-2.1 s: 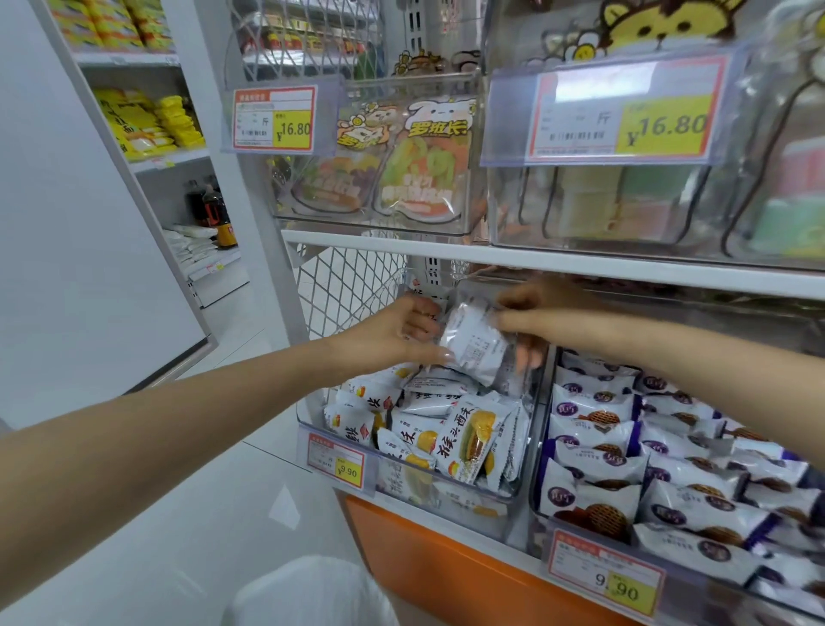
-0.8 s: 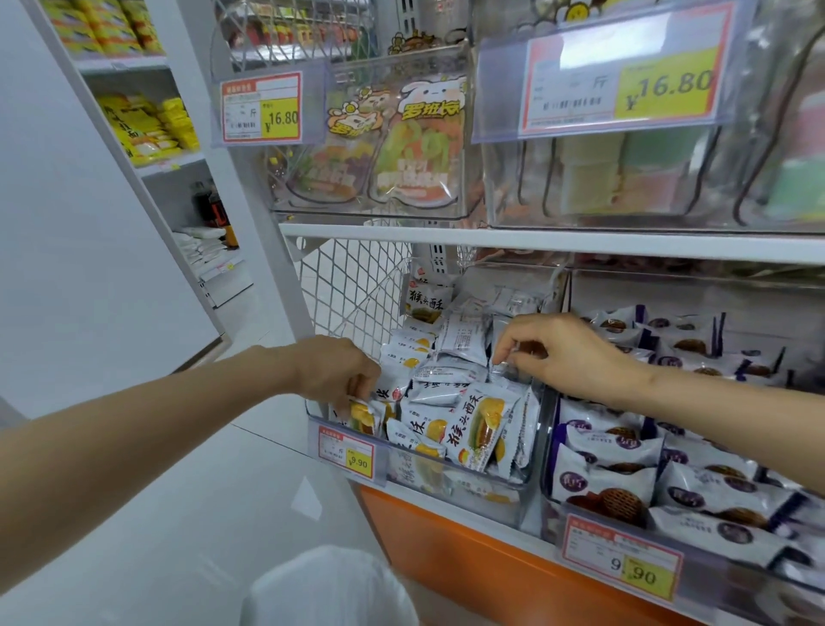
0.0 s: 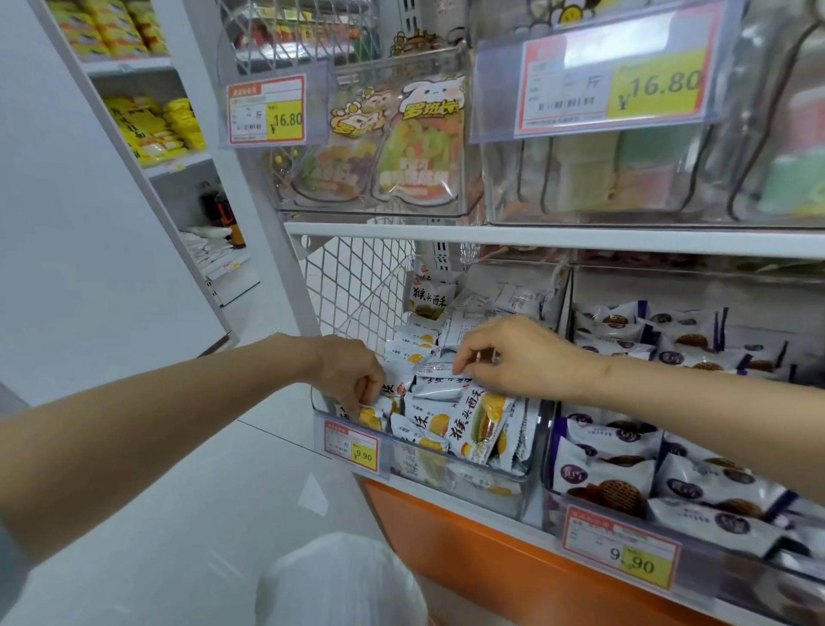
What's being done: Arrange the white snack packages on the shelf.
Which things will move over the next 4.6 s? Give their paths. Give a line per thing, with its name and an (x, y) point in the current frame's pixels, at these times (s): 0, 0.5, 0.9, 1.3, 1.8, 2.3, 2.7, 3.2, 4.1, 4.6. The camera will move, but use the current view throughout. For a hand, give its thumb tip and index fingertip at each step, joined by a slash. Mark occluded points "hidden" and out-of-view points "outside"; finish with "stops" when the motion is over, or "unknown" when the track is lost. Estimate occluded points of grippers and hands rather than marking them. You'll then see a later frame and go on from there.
white snack packet: (459, 329) (459, 329) (459, 329) (459, 329) (457, 329) (455, 329) (453, 332) (393, 333) (390, 306) (407, 304)
left hand: (363, 416)/(368, 404) (355, 412)/(367, 393) (359, 415)/(365, 393) (357, 419)/(370, 393) (365, 414)/(398, 367) (412, 351)/(409, 329) (412, 341)/(407, 331) (415, 323)/(416, 319) (406, 330)/(415, 311) (424, 331)/(436, 307)
right hand: (464, 367)/(449, 372) (385, 388)/(406, 359) (390, 381)/(399, 359) (391, 383)/(394, 362) (439, 359)/(429, 342) (482, 327)/(457, 312) (474, 358)/(451, 313) (435, 325)/(438, 322) (433, 291)/(439, 292) (460, 334)/(476, 310)

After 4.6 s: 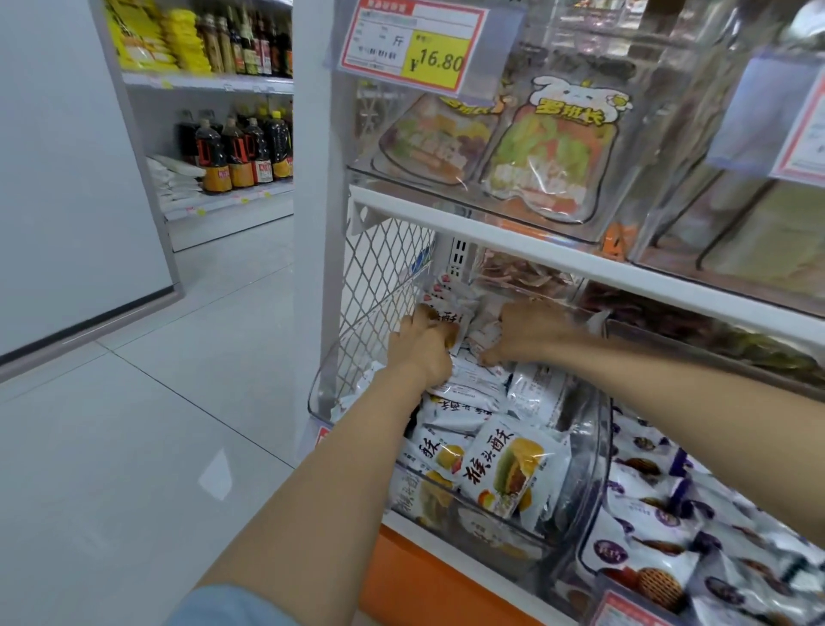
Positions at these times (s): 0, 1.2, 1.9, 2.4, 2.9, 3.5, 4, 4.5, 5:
white snack packet: (486, 334) (441, 334) (438, 326) (446, 331) hidden hidden hidden hidden hidden
white snack packet: hidden hidden hidden (545, 332) (519, 314) (423, 335) (436, 341) hidden hidden
white snack packet: (538, 391) (538, 391) (538, 391) (538, 391) (538, 391) (538, 386) (567, 345) (485, 332) (440, 341)
left hand: (438, 347)/(454, 324) (409, 349)/(416, 340) (424, 352)/(441, 336) (433, 339)/(442, 327) (507, 326)/(502, 297) (413, 306)/(430, 296) (477, 284)/(456, 308) (464, 330)/(470, 308) (410, 335)/(457, 292)
right hand: (476, 360)/(494, 338) (457, 329)/(458, 314) (453, 322)/(464, 304) (535, 359)/(545, 323) (523, 326)/(522, 293) (534, 380)/(559, 373) (553, 351)/(566, 332) (580, 323)/(578, 296) (568, 347)/(555, 315)

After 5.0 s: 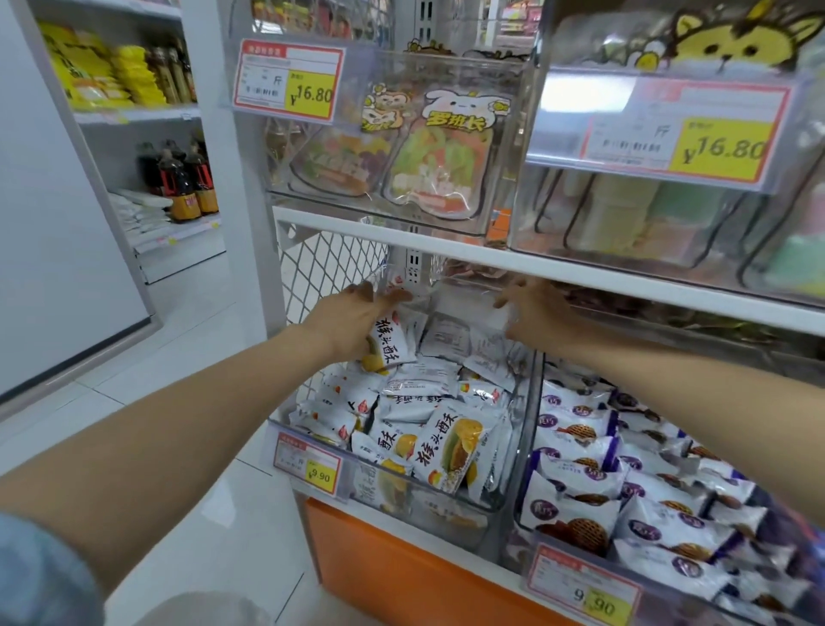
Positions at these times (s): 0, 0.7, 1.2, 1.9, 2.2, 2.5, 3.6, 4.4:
white snack packet: hidden (503, 299) (496, 323) (406, 334) (361, 340) (367, 353) (362, 358) hidden
white snack packet: (420, 379) (420, 379) (420, 379) (420, 379) (420, 379) (422, 382) (413, 333) (363, 370)
left hand: (364, 337)/(404, 291) (358, 322)/(369, 309) (365, 304)/(380, 300) (415, 319)/(407, 303) (371, 329)/(375, 309) (370, 340)/(384, 312) (414, 329)/(415, 305) (362, 349)/(367, 324)
right hand: (513, 331)/(499, 303) (507, 297)/(512, 295) (525, 327)/(515, 322) (468, 342)/(441, 327) (436, 390)/(429, 363) (436, 389)/(425, 372) (462, 310)/(459, 316) (457, 310)/(465, 337)

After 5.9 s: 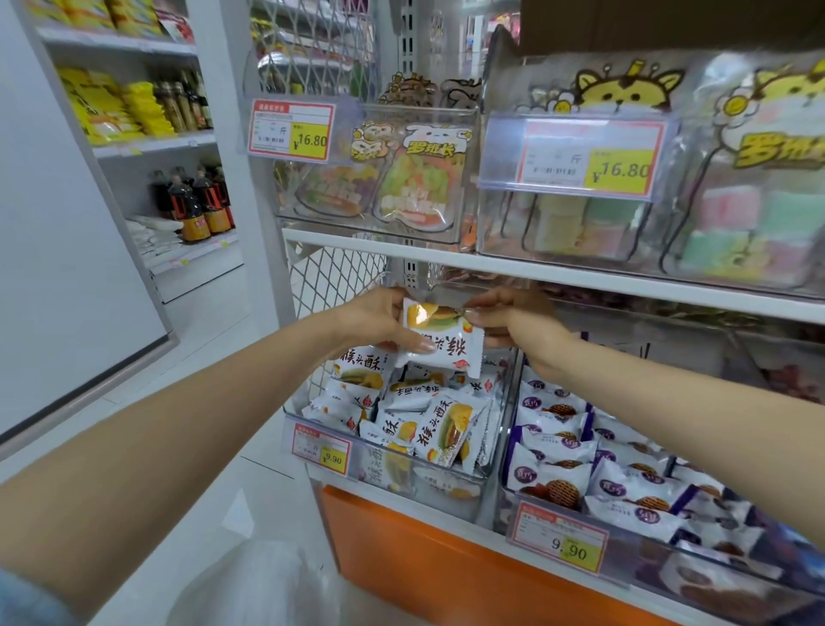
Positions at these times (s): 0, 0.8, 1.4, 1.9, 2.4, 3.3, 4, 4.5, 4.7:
white snack packet: (442, 337) (419, 333) (358, 372) (360, 373) (358, 369) (359, 378) (359, 378) hidden hidden
white snack packet: (415, 392) (415, 392) (415, 392) (410, 393) (418, 384) (439, 334) (415, 364) (348, 389) (349, 392)
left hand: (432, 352)/(429, 321) (417, 324)/(412, 293) (351, 362)/(364, 334) (364, 369)/(360, 329) (368, 368)/(362, 329) (428, 342)/(422, 305) (402, 353)/(406, 334) (344, 358)/(356, 336) (341, 398)/(360, 341)
right hand: (462, 315)/(463, 304) (425, 337)/(434, 325) (451, 374)/(445, 360) (414, 397)/(415, 372) (428, 398)/(431, 371) (448, 348)/(453, 334) (424, 355)/(420, 345) (452, 367)/(440, 364) (450, 372)/(440, 368)

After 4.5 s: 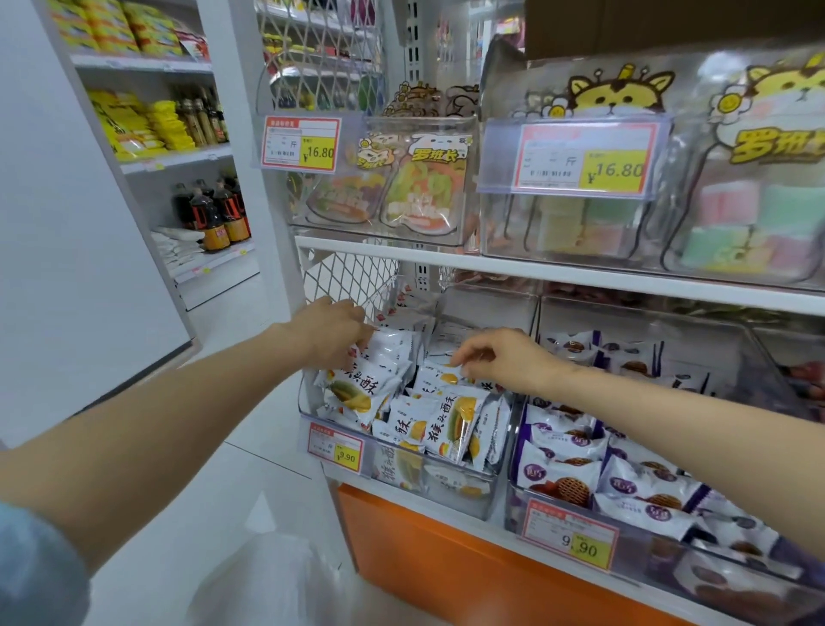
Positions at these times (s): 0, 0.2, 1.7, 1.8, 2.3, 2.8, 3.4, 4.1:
white snack packet: (361, 390) (362, 393) (367, 374) (362, 377) (369, 378) (356, 384) hidden hidden
white snack packet: (455, 421) (455, 421) (449, 421) (449, 422) (443, 380) (411, 361) (380, 345) (387, 344)
white snack packet: hidden hidden hidden hidden hidden (449, 372) (493, 335) (494, 353)
left hand: (357, 359)/(367, 338) (354, 398)/(372, 343) (367, 374)/(379, 336) (361, 366)/(380, 343) (377, 372)/(390, 345) (405, 363)/(407, 337) (382, 332)/(362, 329) (386, 328)/(369, 325)
right hand: (461, 367)/(450, 364) (460, 372)/(449, 369) (440, 417)/(446, 373) (439, 415)/(446, 375) (444, 373)/(458, 369) (447, 394)/(454, 373) (504, 321)/(489, 300) (456, 346)/(451, 306)

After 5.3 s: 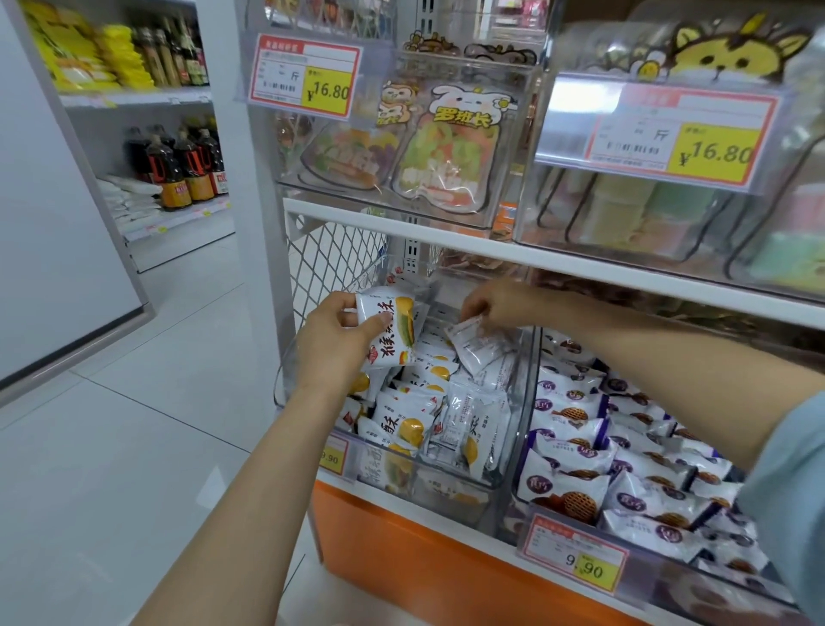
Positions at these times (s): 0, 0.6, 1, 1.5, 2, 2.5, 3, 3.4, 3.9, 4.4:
white snack packet: (387, 329) (355, 343) (334, 352) hidden hidden hidden hidden hidden hidden hidden
white snack packet: (477, 343) (423, 341) (533, 304) (569, 328) (561, 329) (519, 325) (449, 365) (435, 374) (423, 405) (410, 421)
left hand: (384, 307)/(372, 302) (418, 334)/(405, 321) (424, 425)/(443, 377) (400, 432)/(433, 374) (411, 430)/(443, 368) (411, 422)/(439, 353) (403, 399)/(431, 330) (396, 419)/(402, 409) (391, 412)/(397, 417) (393, 411)/(390, 431)
right hand: (484, 334)/(462, 324) (429, 352)/(420, 332) (530, 301)/(536, 310) (560, 326)/(566, 315) (554, 330)/(557, 321) (517, 319)/(523, 298) (458, 370)/(471, 350) (444, 373)/(449, 353) (428, 406)/(446, 383) (397, 390)/(401, 384)

